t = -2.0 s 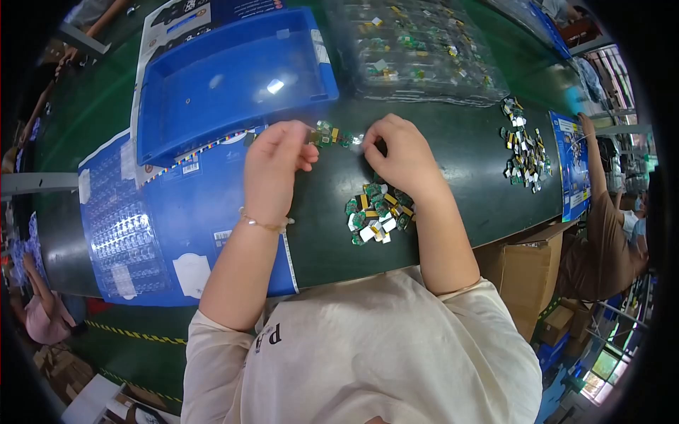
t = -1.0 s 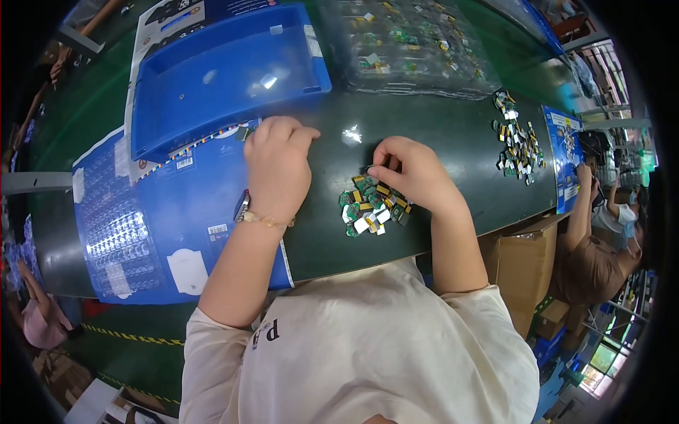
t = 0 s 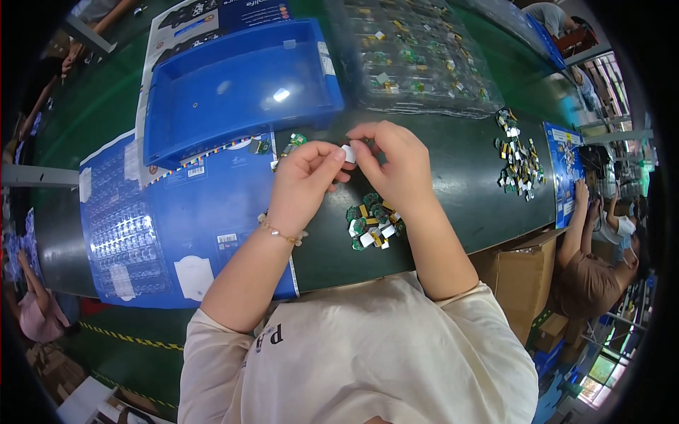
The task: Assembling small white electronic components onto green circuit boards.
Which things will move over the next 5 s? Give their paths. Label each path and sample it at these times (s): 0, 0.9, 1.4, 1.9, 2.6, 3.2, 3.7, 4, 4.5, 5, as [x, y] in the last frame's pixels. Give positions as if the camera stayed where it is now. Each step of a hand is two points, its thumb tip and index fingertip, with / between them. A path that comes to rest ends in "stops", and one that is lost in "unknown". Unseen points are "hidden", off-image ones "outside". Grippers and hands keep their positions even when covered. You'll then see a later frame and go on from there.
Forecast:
small green circuit board with white component: [348, 155] [333, 133] [307, 124] [294, 123] [330, 129] [357, 156] [357, 160] stops
left hand: [339, 154]/[344, 155] [326, 145]/[331, 137] [298, 130]/[306, 117] [286, 127]/[292, 119] [318, 143]/[325, 127] [346, 166]/[354, 154] [338, 161]/[347, 153] [340, 163]/[347, 156] [341, 168]/[351, 163] [334, 161]/[349, 158]
right hand: [357, 144]/[359, 135] [349, 151]/[348, 136] [316, 136]/[321, 123] [306, 125]/[303, 116] [353, 125]/[339, 104] [365, 162]/[356, 145] [364, 168]/[364, 164] [363, 167]/[365, 166] [358, 170]/[369, 168] [356, 167]/[371, 167]

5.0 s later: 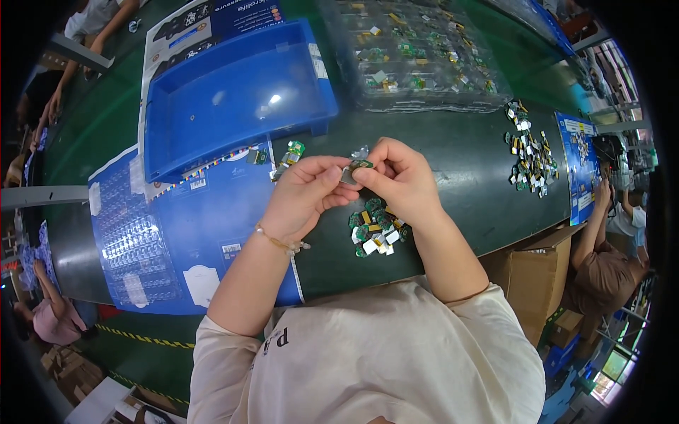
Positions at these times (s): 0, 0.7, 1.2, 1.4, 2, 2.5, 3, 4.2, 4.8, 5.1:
small green circuit board with white component: [355, 171] [350, 164] [350, 157] [348, 150] [345, 151] [340, 147] [321, 138] [303, 144] hidden hidden
left hand: [332, 169]/[347, 164] [333, 167]/[344, 161] [338, 169]/[343, 164] [333, 164]/[341, 157] [338, 171]/[339, 157] [335, 166]/[335, 148] [314, 152]/[315, 136] [288, 143]/[293, 143] [271, 146]/[267, 136] [339, 162]/[345, 143]
right hand: [354, 174]/[370, 173] [352, 173]/[368, 171] [351, 170]/[357, 151] [355, 165]/[360, 158] [360, 159]/[367, 157] [363, 165]/[367, 163] [372, 158]/[375, 152] [356, 223]/[351, 192] [366, 218]/[366, 202] [368, 220]/[372, 214]

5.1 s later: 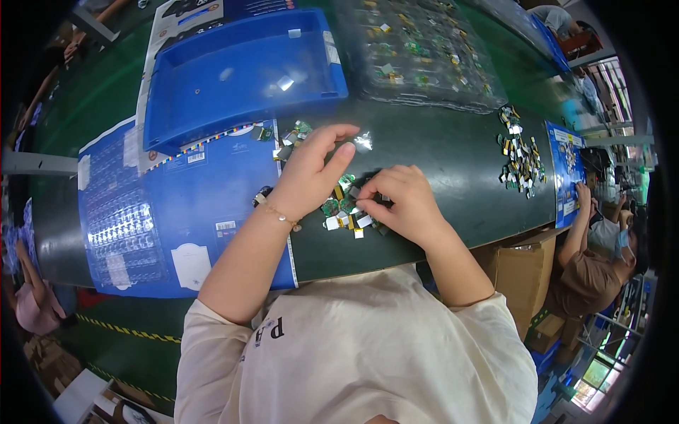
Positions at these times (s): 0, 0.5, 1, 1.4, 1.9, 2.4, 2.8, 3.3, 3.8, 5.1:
small green circuit board with white component: [355, 195] [351, 136] [324, 119] [318, 117] [283, 103] [343, 128] [354, 139] [355, 144] stops
left hand: [344, 144]/[350, 127] [345, 138]/[358, 154] [314, 121]/[330, 120] [309, 120]/[324, 111] [273, 108]/[284, 95] [343, 145]/[335, 124] [352, 155]/[353, 136] [342, 148]/[358, 146] [344, 149]/[352, 138] [333, 145]/[349, 141]
right hand: [366, 204]/[371, 198] [364, 145]/[375, 145] [335, 127]/[342, 126] [333, 131]/[333, 125] [338, 128]/[312, 94] [365, 124]/[335, 104] [370, 152]/[355, 125] [372, 138]/[362, 131] [362, 151]/[366, 148] [356, 156]/[371, 155]

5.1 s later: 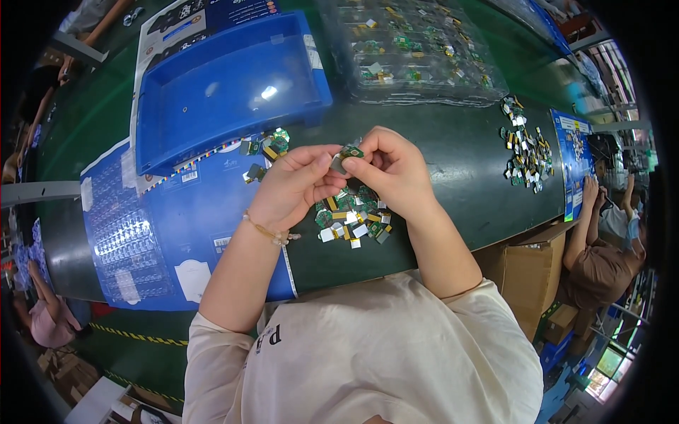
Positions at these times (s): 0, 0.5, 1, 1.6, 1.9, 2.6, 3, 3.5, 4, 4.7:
small green circuit board with white component: [347, 157] [344, 157] [348, 154] [343, 143] [341, 143] [336, 141] [311, 136] hidden hidden hidden
left hand: [321, 156]/[338, 150] [320, 154]/[338, 147] [331, 162]/[340, 150] [325, 156]/[336, 141] [327, 159]/[333, 140] [325, 153]/[327, 138] [301, 140]/[308, 138] [302, 145]/[297, 143] [284, 138]/[278, 129] [332, 161]/[333, 143]
right hand: [346, 165]/[362, 164] [344, 162]/[365, 163] [346, 159]/[359, 143] [348, 158]/[359, 139] [351, 156]/[360, 147] [355, 158]/[362, 153] [367, 150]/[369, 145] [372, 143]/[380, 128] [335, 112]/[350, 110] [303, 76]/[296, 61]

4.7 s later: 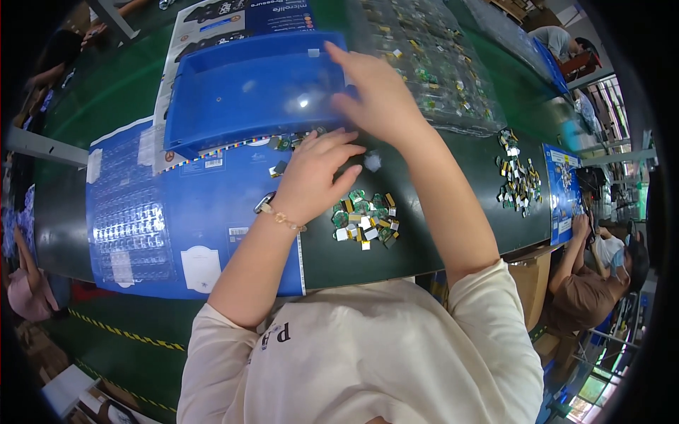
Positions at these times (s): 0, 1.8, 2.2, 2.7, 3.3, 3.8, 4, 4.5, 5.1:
small green circuit board with white component: hidden [362, 144] [321, 130] [308, 121] [320, 124] [326, 123] [329, 123] [330, 122] [311, 116]
left hand: [356, 168]/[358, 152] [346, 153]/[358, 143] [305, 131]/[325, 114] [293, 127]/[312, 113] [304, 129]/[317, 116] [315, 133]/[328, 126] [316, 133]/[327, 124] [322, 135]/[325, 123] [301, 124]/[306, 118]
right hand: [341, 89]/[337, 75] [362, 165]/[370, 156] [348, 89]/[347, 85] [351, 101]/[343, 70] [334, 141]/[336, 120] [342, 141]/[346, 126] [342, 137]/[347, 125] [342, 135]/[347, 123] [346, 94]/[348, 91]

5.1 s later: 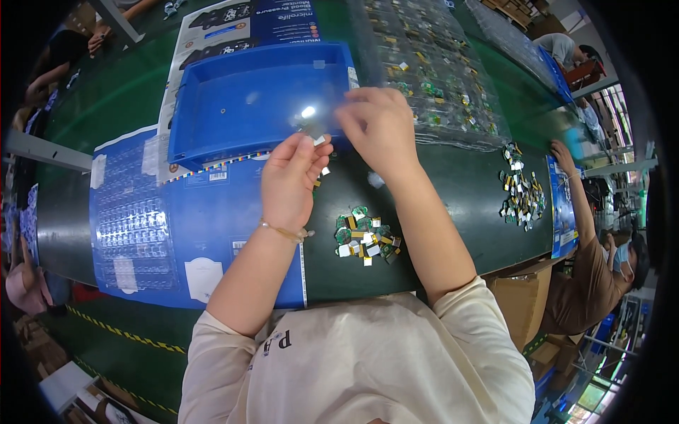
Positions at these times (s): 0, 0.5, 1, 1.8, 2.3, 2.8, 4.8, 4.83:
small green circuit board with white component: [315, 132] [368, 159] [368, 184] [367, 180] [366, 179] [364, 177] [362, 168] [362, 168]
left hand: [304, 141]/[310, 134] [350, 173]/[353, 161] [351, 181]/[360, 175] [343, 176]/[358, 170] [342, 174]/[358, 170] [342, 173]/[356, 168] [351, 181]/[352, 169] [351, 182]/[352, 169]
right hand: [350, 110]/[352, 107] [375, 163]/[375, 163] [376, 186]/[380, 183] [370, 187]/[381, 185] [370, 183]/[382, 182] [366, 184]/[379, 181] [374, 173]/[381, 169] [373, 173]/[381, 169]

